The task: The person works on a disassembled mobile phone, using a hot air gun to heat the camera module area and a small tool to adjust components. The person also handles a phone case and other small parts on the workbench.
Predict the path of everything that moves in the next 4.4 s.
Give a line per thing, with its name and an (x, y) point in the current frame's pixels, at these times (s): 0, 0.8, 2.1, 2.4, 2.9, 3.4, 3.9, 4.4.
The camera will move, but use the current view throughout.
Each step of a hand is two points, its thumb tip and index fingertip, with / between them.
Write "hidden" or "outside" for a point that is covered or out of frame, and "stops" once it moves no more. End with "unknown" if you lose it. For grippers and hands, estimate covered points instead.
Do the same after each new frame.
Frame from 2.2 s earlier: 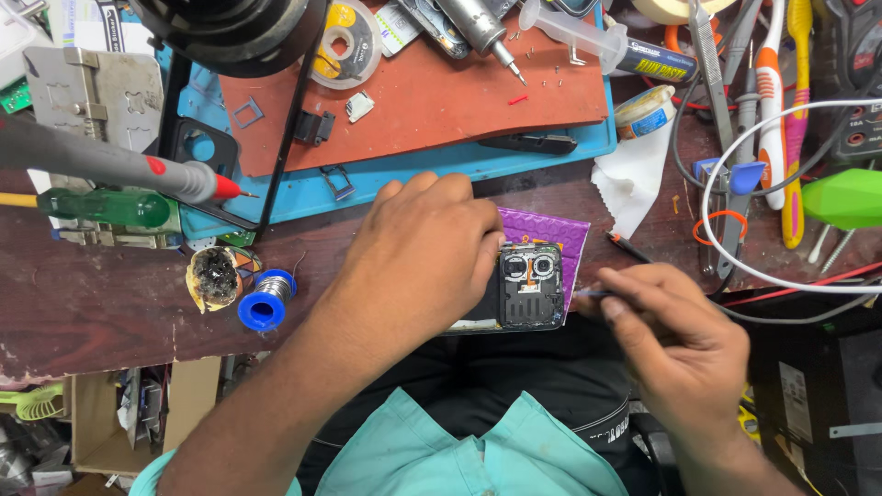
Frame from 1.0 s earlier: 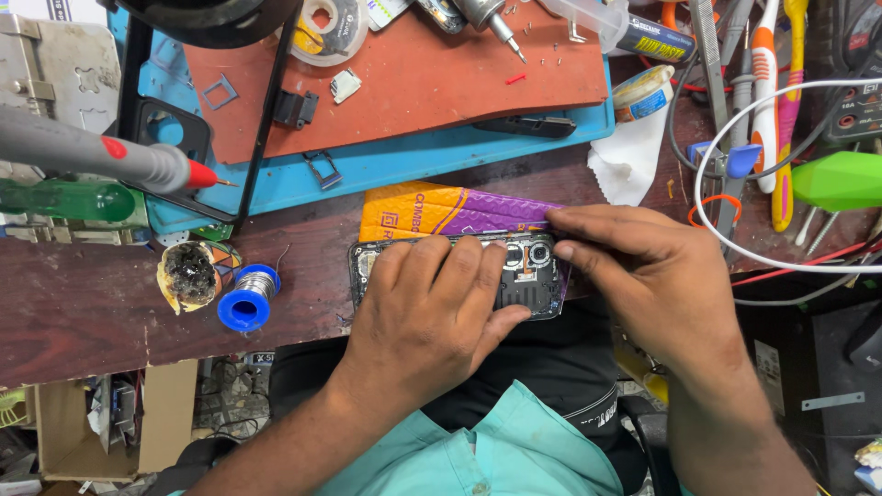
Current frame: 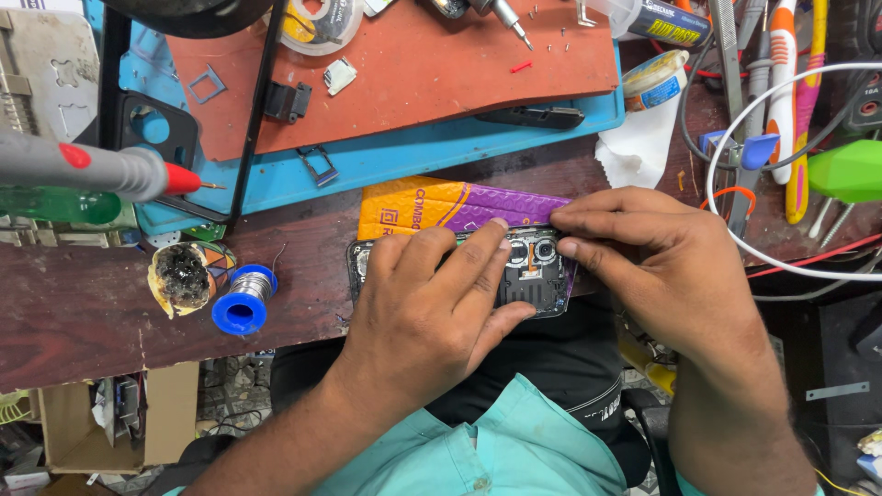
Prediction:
opened black smartphone: (456, 276) (463, 275) (461, 273) (459, 272) (459, 273) (461, 269) (444, 284) (435, 286)
thin black strip: (532, 229) (537, 227) hidden hidden hidden (582, 187) stops
left hand: (521, 320)/(501, 249) (520, 322)/(513, 257) (521, 321)/(505, 248) (516, 320)/(504, 247) (515, 321)/(503, 249) (513, 315)/(493, 231) (477, 283)/(434, 243) (488, 298)/(452, 274)
right hand: (567, 250)/(558, 216) (566, 254)/(563, 220) (573, 233)/(573, 201) (571, 234)/(573, 198) (578, 229)/(579, 195) (535, 315)/(555, 219) (542, 322)/(544, 228) (546, 310)/(576, 250)

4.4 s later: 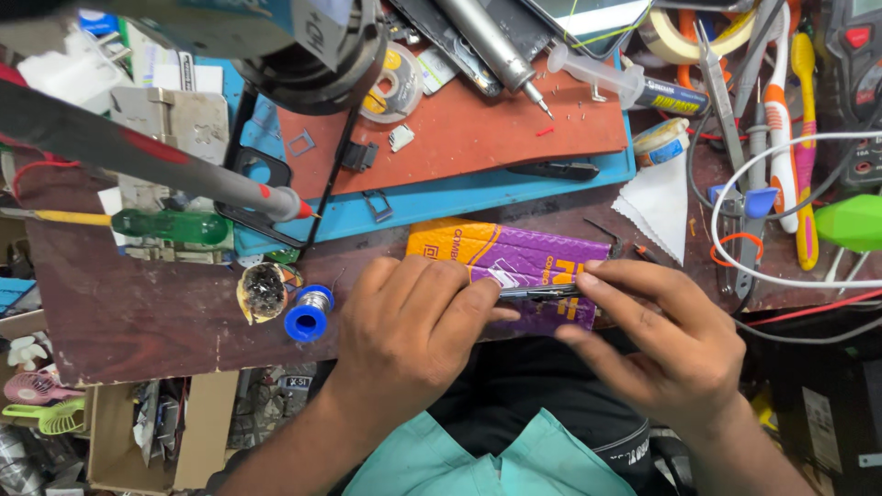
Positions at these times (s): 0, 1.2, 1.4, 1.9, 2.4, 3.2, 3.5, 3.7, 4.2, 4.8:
opened black smartphone: (471, 299) (504, 296) (501, 301) (501, 300) (501, 297) (497, 301) stops
thin black strip: (601, 229) (601, 229) (601, 230) (608, 235) (614, 241) (586, 298) (583, 300) stops
left hand: (514, 308)/(487, 286) (546, 307)/(541, 288) (545, 311)/(540, 291) (560, 330)/(548, 291) (551, 318)/(549, 290) (539, 319)/(542, 295) stops
right hand: (564, 328)/(588, 275) (628, 257)/(645, 240) (612, 253)/(624, 236) (615, 259)/(623, 240) (635, 251)/(645, 240) (607, 307)/(626, 293) (605, 307)/(624, 296) (606, 309)/(621, 295) (600, 307)/(616, 296) (604, 299)/(620, 288)

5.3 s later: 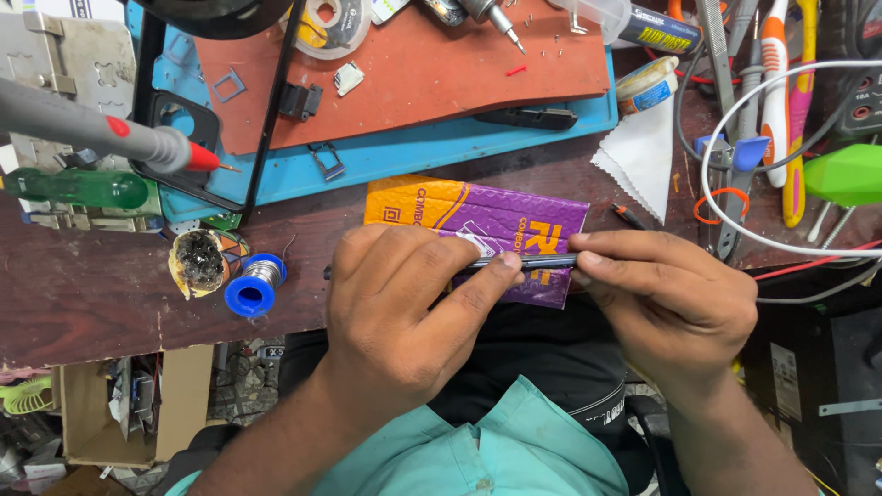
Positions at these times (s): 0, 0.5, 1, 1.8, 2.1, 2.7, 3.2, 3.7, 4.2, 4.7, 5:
opened black smartphone: (453, 266) (456, 269) (463, 270) (467, 285) (468, 292) (477, 282) (482, 259) (484, 263) (480, 278) (477, 281) (482, 287)
left hand: (504, 286)/(508, 264) (534, 274)/(517, 259) (546, 273)/(526, 269) (551, 292)/(533, 285) (553, 302)/(534, 291) (562, 286)/(545, 280) (569, 251)/(549, 250) (564, 262)/(551, 261) (566, 281)/(551, 279) stops
right hand: (576, 269)/(586, 253) (586, 269)/(592, 262) (584, 273)/(592, 241) (587, 291)/(586, 265) (583, 282)/(586, 265) (606, 264)/(581, 250) (615, 252)/(588, 233) (611, 249)/(587, 236) (613, 257)/(581, 247) (606, 259)/(583, 249) (604, 312)/(608, 252)

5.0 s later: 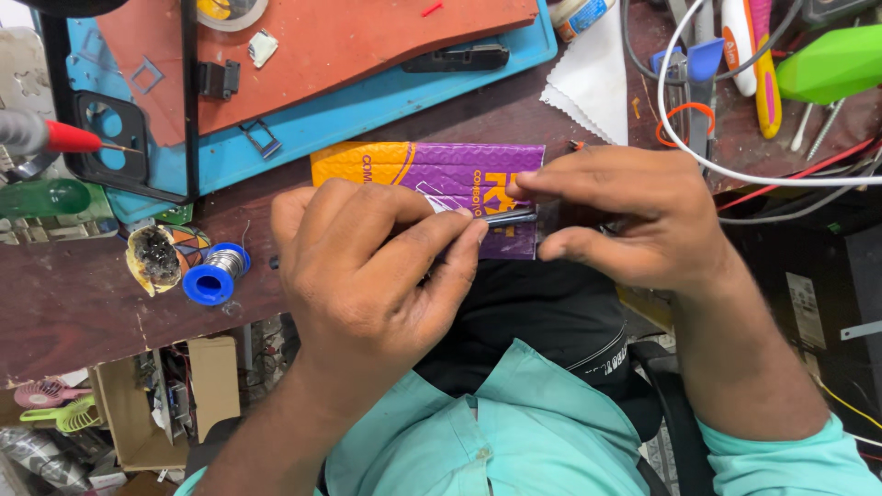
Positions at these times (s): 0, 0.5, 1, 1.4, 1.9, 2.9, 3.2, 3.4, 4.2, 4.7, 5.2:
opened black smartphone: (405, 237) (407, 238) (406, 230) (406, 218) (407, 212) (410, 216) (410, 216) (408, 217) (403, 228) stops
left hand: (483, 220)/(461, 219) (478, 224)/(453, 217) (476, 231)/(461, 217) (491, 248)/(461, 209) (472, 246)/(457, 196) (448, 249)/(420, 217) (454, 252)/(419, 212) (456, 249)/(427, 207) (457, 192)/(452, 179) (460, 182)/(448, 168) (465, 181)/(450, 158)
right hand: (547, 249)/(538, 183) (517, 217)/(520, 191) (535, 208)/(519, 188) (534, 202)/(523, 176) (532, 195)/(521, 170) (534, 199)/(517, 178) (535, 198)/(520, 174) (536, 200)/(521, 177) (527, 214)/(523, 154) (490, 269)/(540, 194) (493, 255)/(524, 204)

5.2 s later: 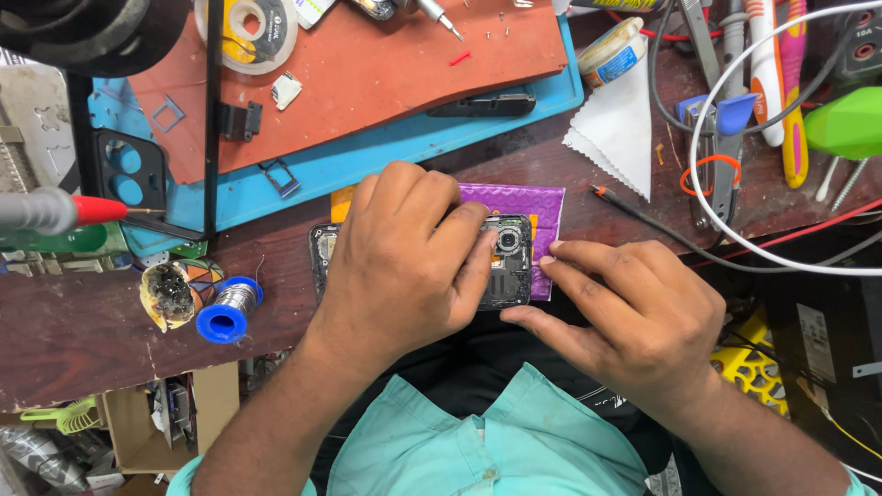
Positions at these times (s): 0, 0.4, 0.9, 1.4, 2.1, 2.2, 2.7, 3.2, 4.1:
left hand: (491, 240)/(477, 218) (442, 258)/(453, 203) (448, 466)/(457, 448) (400, 420)/(383, 409) (401, 403)/(384, 393) (403, 402)/(382, 395) (407, 400)/(387, 392) (415, 388)/(401, 379) (589, 402)/(609, 393)

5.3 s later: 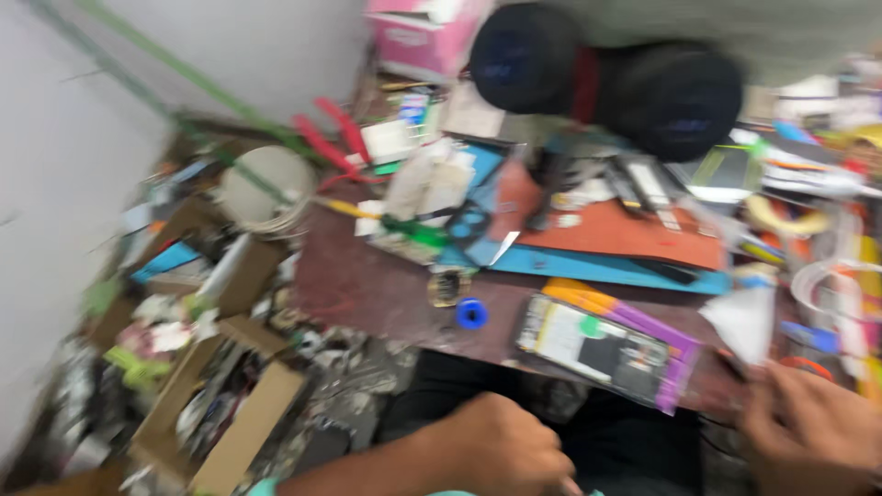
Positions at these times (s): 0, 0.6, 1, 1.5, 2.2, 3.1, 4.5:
silver electric screwdriver: (645, 186) (639, 159) outside (833, 310) (843, 305) (857, 294) (771, 317)
black phone back frame with camera cutout: (496, 204) (496, 204) (496, 204) (496, 204) (496, 204) (496, 204) (502, 186)
left hand: (560, 491)/(541, 474) (580, 487)/(588, 479) (570, 466)/(579, 464) (563, 456)/(575, 453) (586, 423)/(599, 419) (687, 232)/(685, 231) (522, 235)/(492, 189)
right hand: (770, 373)/(778, 361) (654, 177)/(683, 184) (833, 279)/(840, 250) (782, 284)/(834, 279) (795, 276)/(842, 273) (826, 278)/(861, 277) (760, 309)/(753, 295)

